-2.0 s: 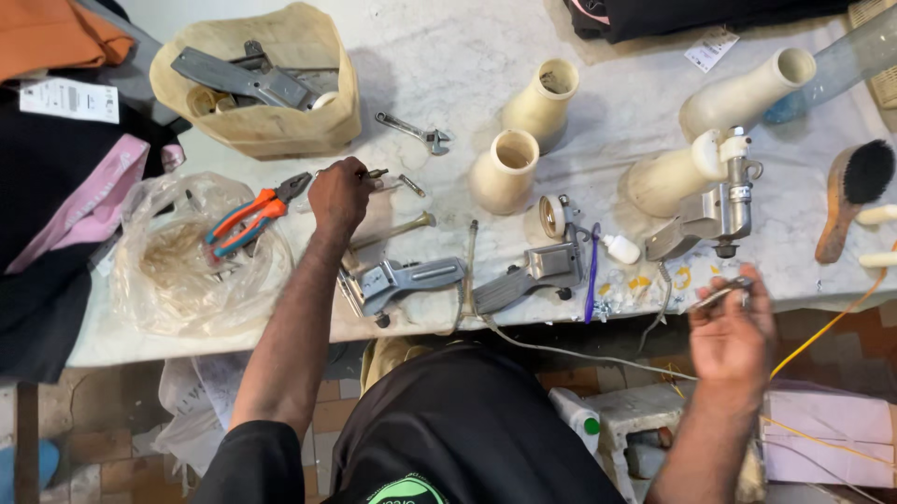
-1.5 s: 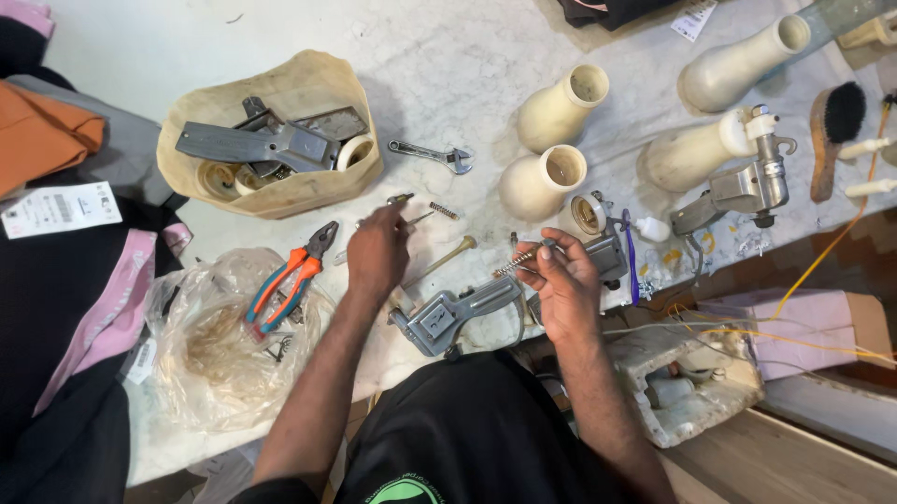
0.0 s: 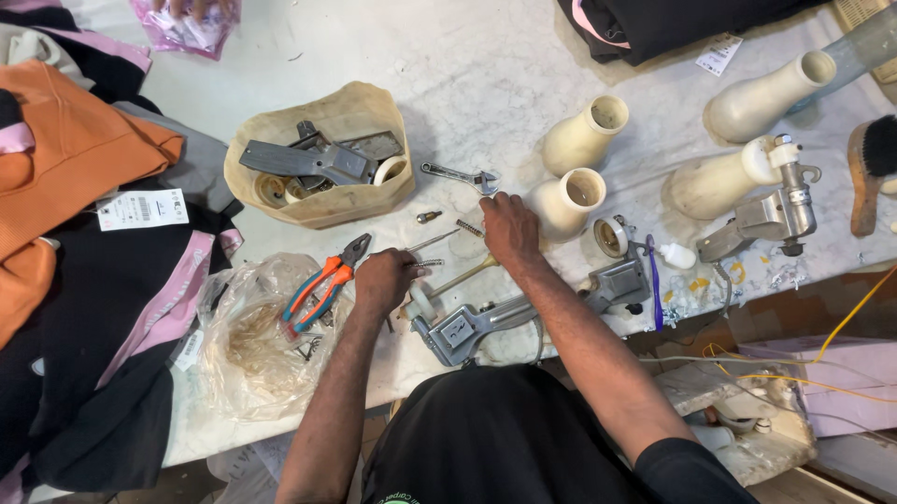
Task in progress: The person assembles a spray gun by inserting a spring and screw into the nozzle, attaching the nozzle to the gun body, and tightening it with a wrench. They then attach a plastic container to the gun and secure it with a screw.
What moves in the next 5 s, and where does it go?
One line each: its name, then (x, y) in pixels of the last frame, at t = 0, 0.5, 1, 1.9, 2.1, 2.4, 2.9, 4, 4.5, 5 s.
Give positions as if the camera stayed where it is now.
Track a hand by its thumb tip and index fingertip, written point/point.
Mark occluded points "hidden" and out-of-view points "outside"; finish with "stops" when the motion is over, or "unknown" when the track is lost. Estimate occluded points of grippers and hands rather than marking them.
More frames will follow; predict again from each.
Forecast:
long coil spring: (429, 263) (435, 278) (434, 283) (458, 301) (458, 297) (464, 293) (472, 281) (478, 268) (483, 278) (486, 283)
brass and steel piston: (428, 217) (428, 217) (449, 233) (491, 267) (486, 272) (486, 270) (489, 261) (497, 251) (494, 267) (501, 265)
left hand: (426, 271)/(415, 264) (432, 291)/(422, 280) (421, 297)/(416, 284) (449, 317)/(440, 313) (449, 314)/(440, 308) (457, 311)/(446, 305) (470, 304)/(462, 292) (481, 284)/(471, 274) (484, 294)/(484, 300) (485, 297)/(488, 290)
right hand: (484, 222)/(486, 207) (471, 248)/(473, 237) (438, 245)/(423, 233) (491, 268)/(492, 258) (486, 272)/(489, 259) (488, 271)/(489, 258) (489, 261)/(488, 247) (493, 248)/(496, 233) (491, 267)/(490, 250) (499, 264)/(497, 248)

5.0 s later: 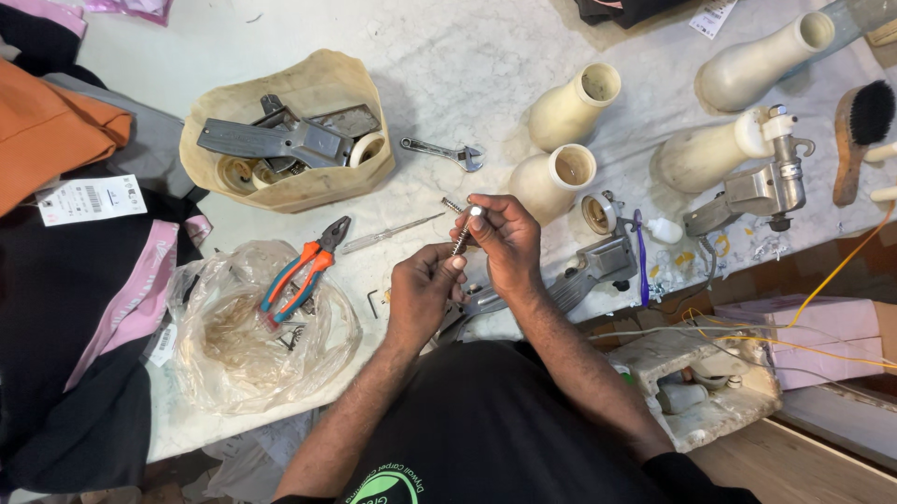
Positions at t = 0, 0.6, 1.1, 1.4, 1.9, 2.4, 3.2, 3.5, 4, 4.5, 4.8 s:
long coil spring: (461, 242) (450, 243) (460, 254) (453, 261) (465, 261) (476, 257) (448, 266) (457, 260) (435, 233) (416, 209) (406, 197)
brass and steel piston: (474, 216) (470, 216) (459, 228) (458, 230) (476, 232) (489, 230) (458, 250) (467, 252) (434, 226) (423, 187) (418, 187)
left hand: (461, 257)/(464, 250) (454, 257)/(438, 268) (469, 266)/(460, 284) (459, 270)/(452, 270) (467, 273)/(454, 285) (477, 269)/(461, 278) (458, 273)/(442, 262) (463, 266)/(449, 260) (433, 237)/(417, 235) (421, 195)/(406, 196) (411, 199)/(399, 195)
right hand: (475, 220)/(473, 203) (470, 217)/(470, 206) (458, 233)/(457, 219) (452, 236)/(452, 219) (470, 238)/(472, 223) (484, 231)/(485, 216) (451, 246)/(454, 239) (514, 250)/(506, 251) (606, 193)/(613, 210) (605, 204)/(601, 205) (605, 200)/(612, 215)

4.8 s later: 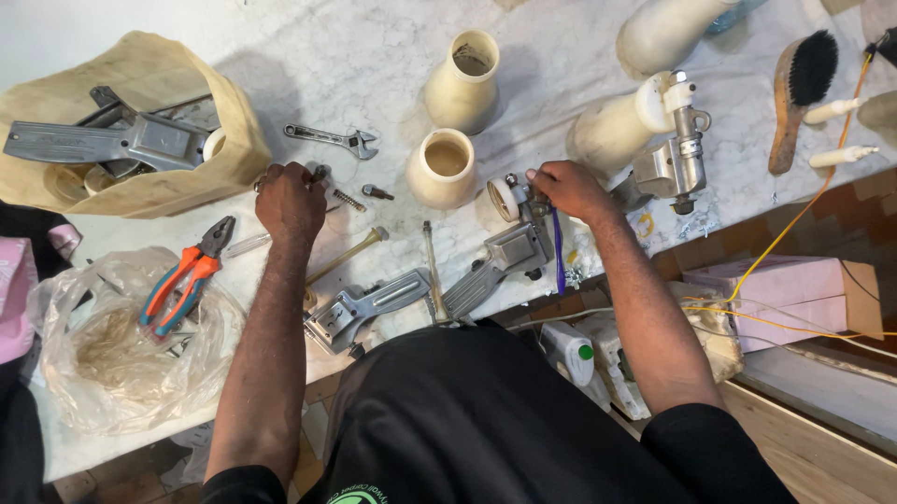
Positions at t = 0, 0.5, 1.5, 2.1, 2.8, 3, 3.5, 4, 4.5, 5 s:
grey spray gun body with white cap: (516, 248) (516, 248) (515, 248) (520, 260) (436, 311) (436, 314) (444, 341) (459, 338) (474, 322) (472, 313)
left hand: (320, 186)/(305, 182) (335, 202)/(311, 189) (487, 297)/(473, 259) (502, 309)/(501, 253) (397, 318)/(397, 284) (414, 326)/(407, 300) (415, 356)/(393, 326) (421, 355)/(403, 330) (355, 320)/(342, 300) (386, 131)/(370, 125)
right hand: (529, 176)/(539, 191) (529, 178)/(536, 195) (507, 199)/(511, 184) (524, 266)/(544, 187) (471, 322)/(457, 267) (464, 326)/(448, 271) (448, 355)/(435, 298) (443, 355)/(446, 301) (486, 335)/(477, 275) (491, 319)/(478, 270)

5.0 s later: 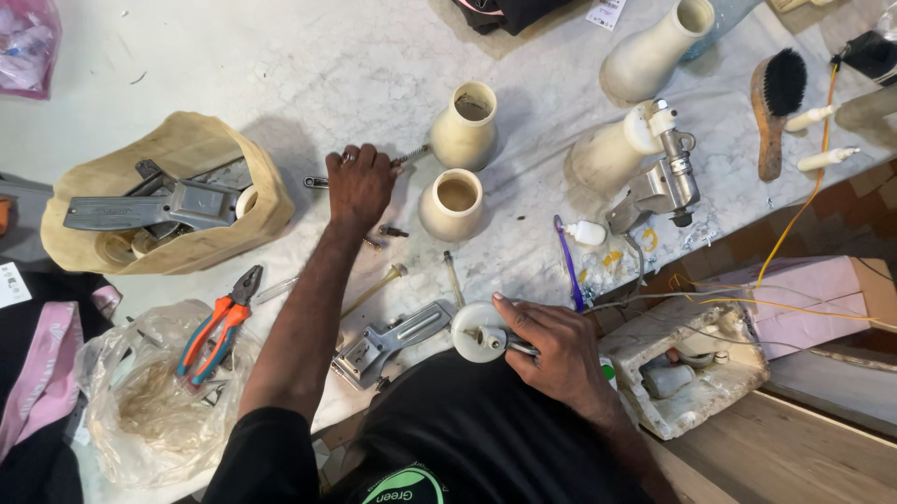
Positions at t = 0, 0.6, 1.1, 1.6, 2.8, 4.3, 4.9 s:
long coil spring: (329, 243) (329, 243) (341, 244) (352, 244) (446, 301) (457, 319) hidden
brass and steel piston: (341, 221) (341, 221) (343, 219) (344, 217) (414, 294) (440, 319) (444, 355)
grey spray gun body with white cap: (495, 337) (492, 328) (495, 330) (490, 318) (488, 309) (482, 319) (473, 353)
left hand: (395, 175)/(381, 171) (315, 255)/(306, 242) (339, 218)/(344, 206) (348, 217)/(345, 205) (417, 300)/(413, 278) (443, 329)/(447, 303) (432, 375)/(445, 345)
right hand: (512, 343)/(496, 295) (512, 333)/(494, 287) (515, 335)/(497, 289) (509, 327)/(494, 279) (504, 318)/(492, 272) (501, 326)/(486, 279) (480, 353)/(471, 309)

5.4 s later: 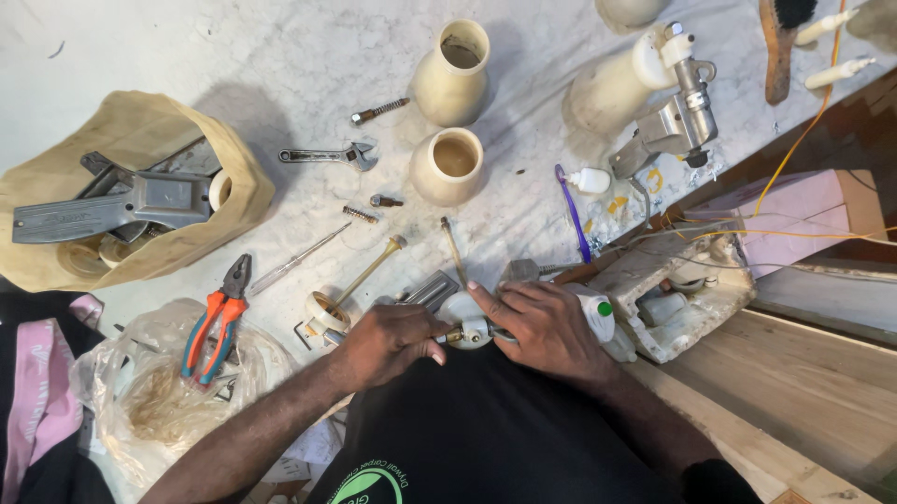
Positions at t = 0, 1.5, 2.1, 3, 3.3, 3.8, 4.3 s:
left hand: (445, 357)/(452, 326) (451, 361)/(441, 338) (446, 359)/(445, 333) (441, 354)/(436, 331) (443, 351)/(432, 330) (455, 351)/(442, 332) (463, 347)/(452, 329)

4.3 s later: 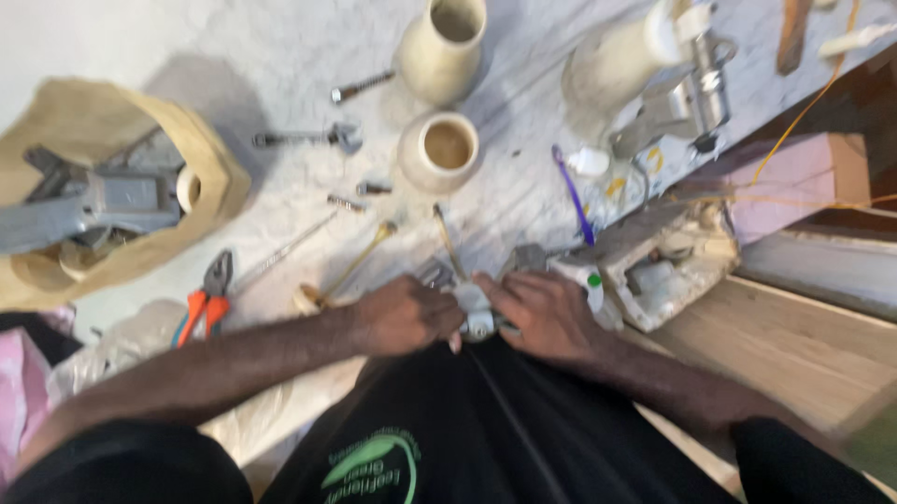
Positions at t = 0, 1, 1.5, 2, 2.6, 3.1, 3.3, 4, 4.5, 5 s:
grey spray gun body with white cap: (481, 321) (557, 241) (593, 224) (607, 234) (590, 242) (584, 241) (579, 242) stops
left hand: (462, 340)/(451, 323) (531, 235)/(505, 224) (323, 338)/(315, 337) (271, 344)/(260, 350) (249, 337)/(246, 330) (307, 303)/(309, 299) (305, 300)/(312, 298) (300, 302)/(317, 305) (301, 305)/(313, 304) (305, 303)/(311, 301)
right hand: (504, 326)/(478, 269) (547, 252)/(531, 193) (597, 196)/(630, 131) (625, 212)/(671, 145) (606, 223)/(646, 165) (593, 220)/(631, 164) (592, 218)/(630, 162) (587, 218)/(627, 159) stops

